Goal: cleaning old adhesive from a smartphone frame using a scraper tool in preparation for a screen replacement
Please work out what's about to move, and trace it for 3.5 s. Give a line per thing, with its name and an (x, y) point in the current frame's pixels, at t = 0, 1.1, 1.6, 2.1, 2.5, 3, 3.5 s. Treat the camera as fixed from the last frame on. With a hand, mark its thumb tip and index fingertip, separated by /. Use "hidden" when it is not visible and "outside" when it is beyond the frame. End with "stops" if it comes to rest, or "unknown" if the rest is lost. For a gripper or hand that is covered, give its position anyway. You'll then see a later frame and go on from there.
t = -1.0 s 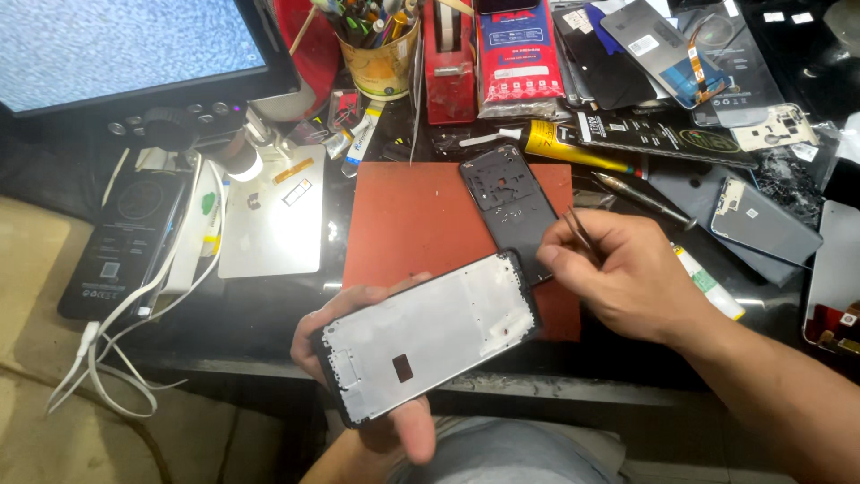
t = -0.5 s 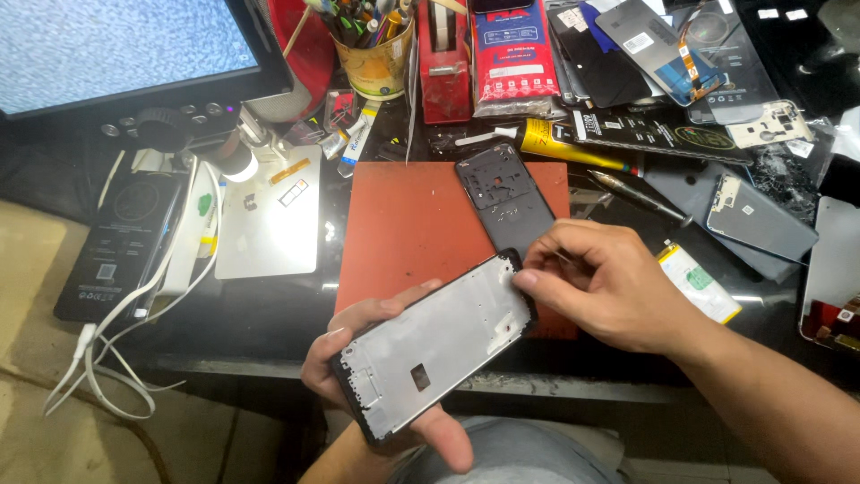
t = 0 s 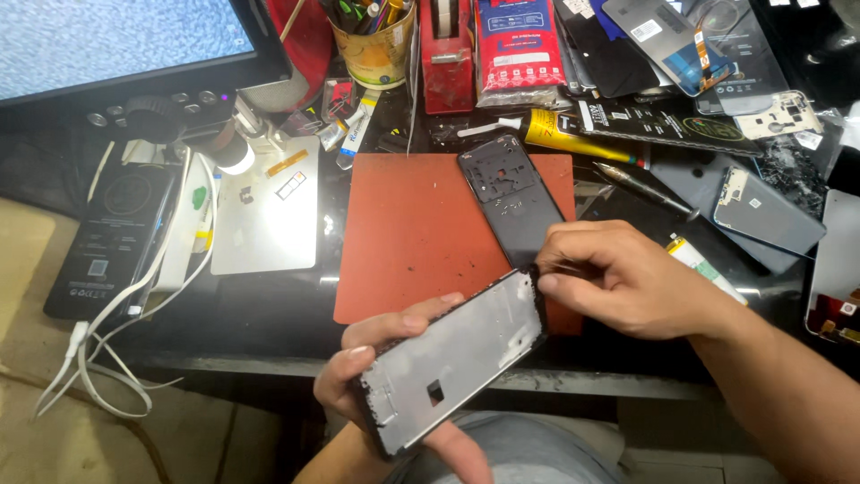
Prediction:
smartphone frame with silver plate: (450, 362) (465, 225) (519, 211) (497, 218) (395, 259) (380, 274) (380, 271)
thin metal scraper tool: (571, 270) (612, 264) (667, 224) (602, 303) hidden hidden hidden
left hand: (487, 480)/(362, 359) (527, 243)/(570, 212) (463, 409)/(493, 359) (430, 251)/(387, 208) (380, 242)/(345, 191) (369, 266)/(326, 194) (363, 263)/(325, 192)
right hand: (540, 279)/(554, 290) (553, 270)/(533, 267) (602, 231)/(593, 219) (569, 290)/(566, 288) (531, 181)/(522, 192) outside outside

